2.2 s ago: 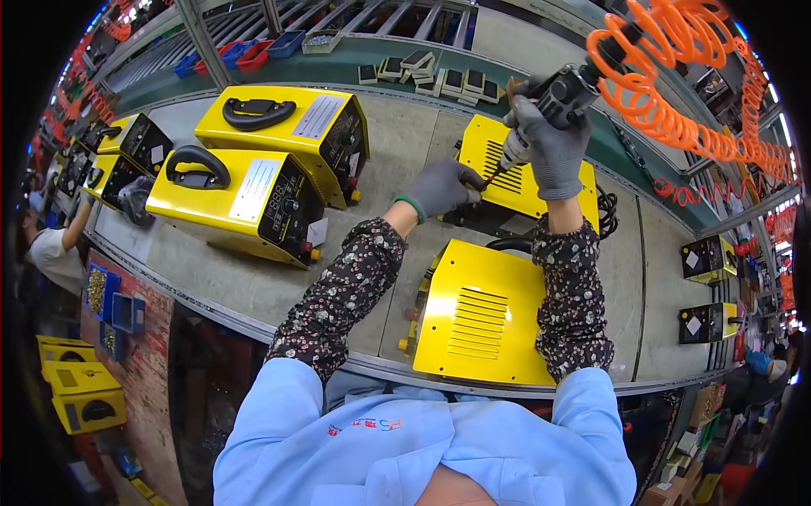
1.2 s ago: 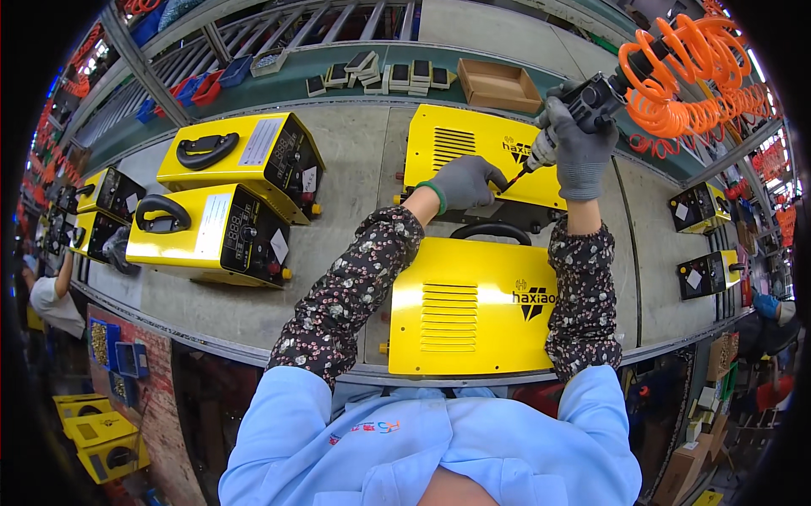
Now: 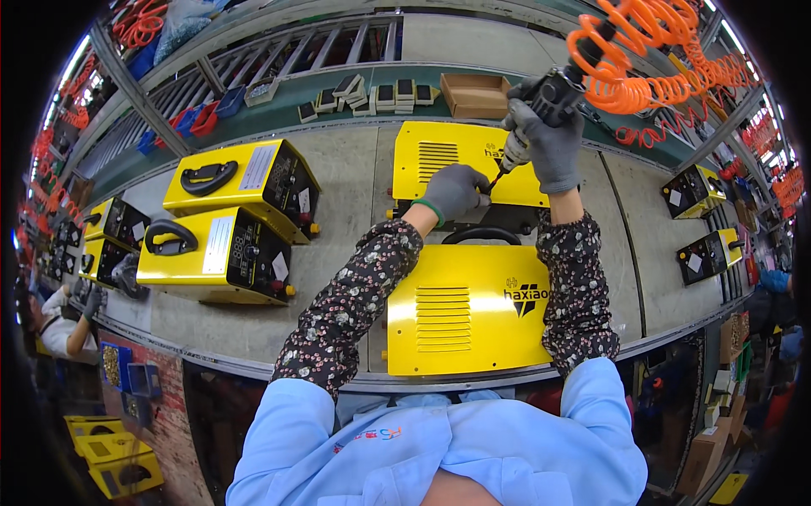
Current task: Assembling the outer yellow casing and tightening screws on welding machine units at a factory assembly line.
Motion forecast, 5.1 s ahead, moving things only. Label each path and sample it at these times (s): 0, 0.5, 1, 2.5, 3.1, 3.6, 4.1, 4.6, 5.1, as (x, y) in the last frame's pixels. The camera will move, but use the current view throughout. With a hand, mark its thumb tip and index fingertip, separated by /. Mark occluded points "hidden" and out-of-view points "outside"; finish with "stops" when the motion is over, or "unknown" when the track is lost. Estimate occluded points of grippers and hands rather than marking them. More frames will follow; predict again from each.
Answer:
pneumatic screwdriver with orange coiled hose: (542, 111) (616, 134) (609, 131) (612, 119) (603, 99) (602, 96) (588, 83) (593, 74) (712, 153)
left hand: (484, 200)/(484, 189) (527, 179)/(531, 178) (525, 205)/(540, 196) (533, 204)/(536, 195) (531, 149)/(536, 150) (531, 155)/(538, 158) (532, 155)/(537, 158) (527, 160)/(525, 155) (514, 136)/(510, 137)
right hand: (515, 104)/(522, 86) (591, 120)/(600, 111) (585, 119)/(593, 107) (577, 114)/(584, 101) (581, 90)/(590, 83) (580, 89)/(589, 81) (564, 81)/(567, 70) (553, 71)/(559, 67) (655, 143)/(664, 129)

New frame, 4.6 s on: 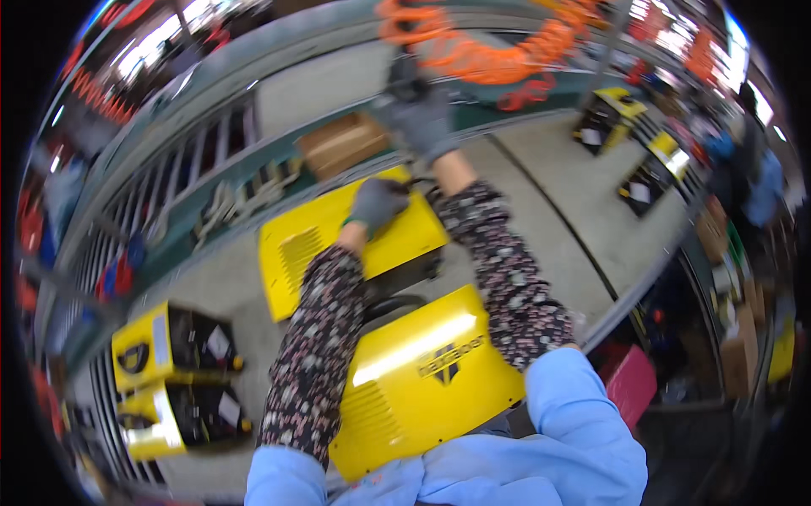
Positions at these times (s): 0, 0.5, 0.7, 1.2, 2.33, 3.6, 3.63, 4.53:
pneumatic screwdriver with orange coiled hose: (405, 86) (620, 118) (645, 291) (613, 331) (586, 303) (659, 314) stops
welder chassis with green circuit board and black cord: (399, 272) (399, 272) (399, 272) (399, 272) (399, 272) (399, 272) (399, 272) (387, 284)
grey pallet board: (437, 278) (437, 278) (437, 278) (437, 278) (437, 278) (444, 268) (444, 269) (416, 275)
left hand: (405, 200)/(403, 192) (381, 182)/(379, 183) (348, 188)/(346, 197) (200, 430)/(203, 413) outside (296, 411)/(268, 401) (294, 412)/(266, 403) (301, 371)/(284, 353)
right hand: (378, 99)/(384, 88) (521, 131)/(529, 101) (607, 296)/(622, 265) (584, 329)/(597, 312) (578, 286)/(584, 275) (565, 280)/(588, 269) (565, 280)/(589, 269) (552, 289)/(575, 276)

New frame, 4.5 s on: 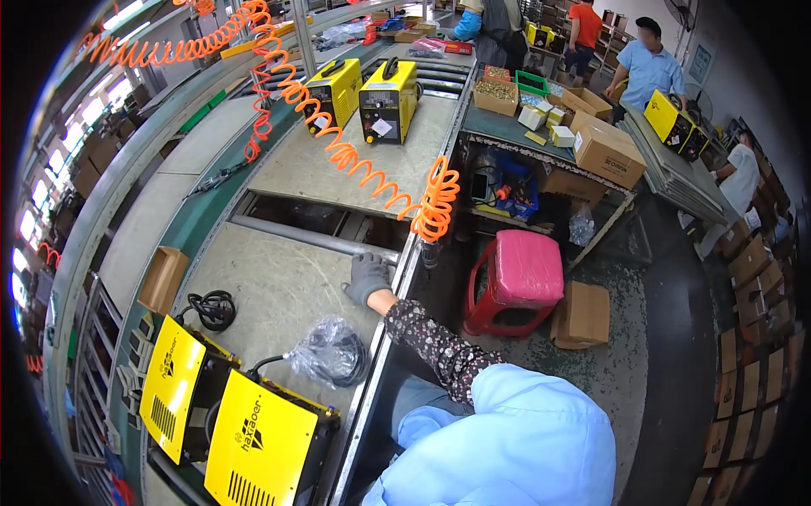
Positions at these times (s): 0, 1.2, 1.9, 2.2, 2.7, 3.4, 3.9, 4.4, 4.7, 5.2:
yellow casing with black handle: (172, 383) (173, 392) (173, 392) (173, 392) (173, 392) (173, 392) (173, 392) (180, 400) (177, 398) (167, 361)
yellow casing with black handle: (260, 445) (271, 459) (266, 448) (268, 433) (267, 429) (278, 426) (271, 418) stops
welder chassis with green circuit board and black cord: (207, 402) (214, 414) (214, 414) (214, 414) (214, 414) (214, 414) (214, 414) (224, 424) (223, 418) hidden
welder chassis with green circuit board and bagged cord: (319, 455) (334, 469) hidden hidden hidden hidden hidden hidden hidden hidden
left hand: (222, 492)/(216, 486) outside outside outside outside (320, 500)/outside outside/(285, 502) (164, 456)/(167, 449) (163, 450)/(163, 443) (176, 435)/(154, 430)
right hand: (345, 285)/(358, 256) (254, 403)/(260, 388) (272, 397)/(236, 367) (289, 373)/(253, 350) (304, 363)/(264, 337) (325, 361)/(289, 335) (333, 345)/(292, 326) (178, 344)/(178, 329) (166, 347)/(168, 329) (196, 323)/(174, 290)

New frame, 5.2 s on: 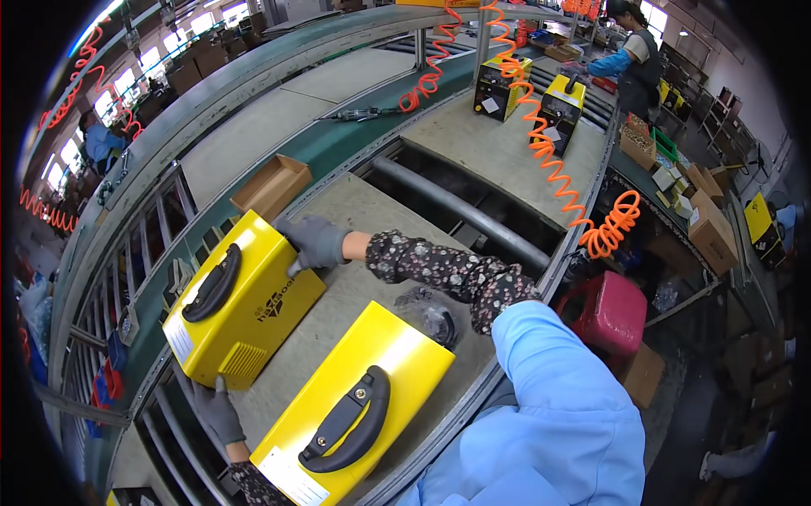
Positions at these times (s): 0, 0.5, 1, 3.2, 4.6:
yellow casing with black handle: (241, 301) (251, 320) (239, 320) hidden hidden
left hand: (217, 377)/(190, 362) (300, 463)/(255, 421) (321, 477)/(306, 470) unknown
right hand: (294, 276)/(279, 231) (217, 262)/(215, 231) (215, 336)/(202, 299) unknown

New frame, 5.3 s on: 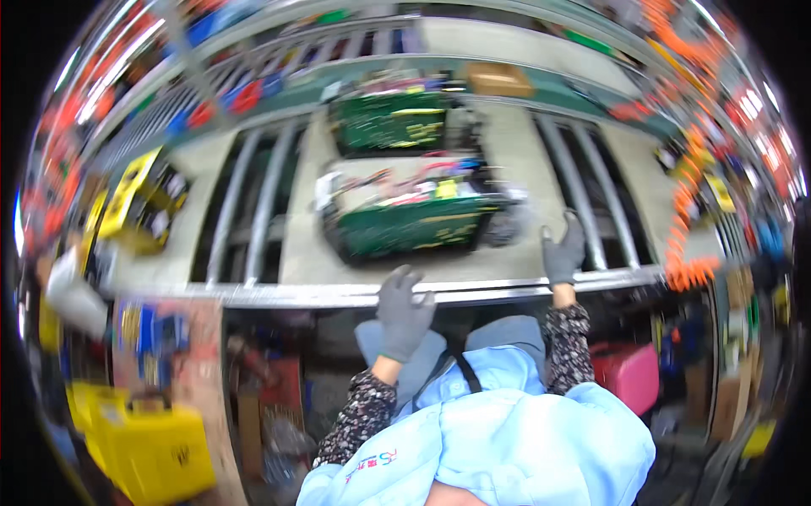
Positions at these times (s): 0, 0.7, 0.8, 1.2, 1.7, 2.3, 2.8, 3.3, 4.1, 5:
welder chassis with green circuit board and black cord: (393, 118) (393, 118) (391, 121) (362, 116) (375, 114) (383, 114) (402, 112) stops
welder chassis with green circuit board and bagged cord: (408, 213) (386, 218) (388, 216) (346, 212) (367, 197) (375, 201) (392, 198) stops
grey pallet board: (418, 190) (459, 190) (460, 190) (405, 192) (427, 187) (420, 177) (429, 172) stops
grey pallet board: (653, 190) (653, 190) (653, 190) (653, 190) hidden hidden hidden hidden (691, 202) (685, 195)
left hand: (429, 294)/(419, 276) (439, 280)/(417, 259) (429, 276)/(409, 259) (452, 284)/(427, 271) (519, 257)/(492, 243) (517, 261)/(495, 247) (519, 258)/(497, 244) (532, 248)/(506, 236) (659, 247)/(658, 227) (653, 240)/(651, 218)
right hand: (549, 224)/(563, 219) (543, 252)/(567, 251) (538, 252)/(561, 250) (522, 269)/(531, 257) (610, 217)/(614, 211) (585, 195)/(589, 191) (587, 190)/(592, 187) (611, 198)/(617, 198) (685, 231)/(687, 234) (730, 250)/(729, 240)

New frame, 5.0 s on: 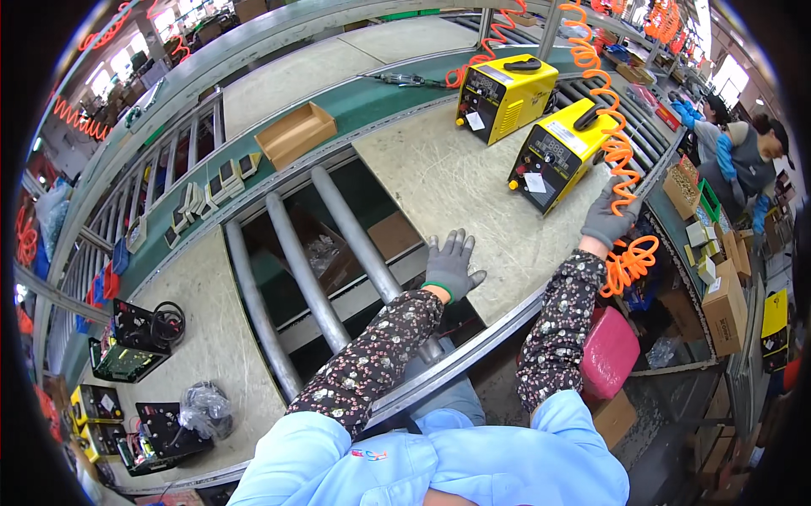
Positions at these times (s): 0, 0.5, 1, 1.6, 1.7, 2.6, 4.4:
grey pallet board: (488, 196) (461, 225) (417, 238) (376, 271) (377, 270) (387, 268) (387, 268)
yellow welding machine with black front panel: (507, 97) (484, 104) (435, 112) (377, 127) (375, 129) (368, 132) (368, 132)
yellow welding machine with black front panel: (564, 154) (540, 163) (504, 173) (473, 194) (471, 193) (451, 211) (429, 373)
left hand: (483, 271)/(470, 236) (438, 299)/(426, 261) (375, 340)/(364, 298) (322, 375)/(311, 333) (317, 376)/(306, 335) (312, 211)/(291, 180) (323, 315)/(329, 318)
right hand: (636, 202)/(629, 185) (643, 196)/(644, 187) (613, 177)/(611, 174) (585, 185)/(599, 191) (564, 194)/(582, 199) (531, 226)/(539, 218) (487, 308)/(511, 338)

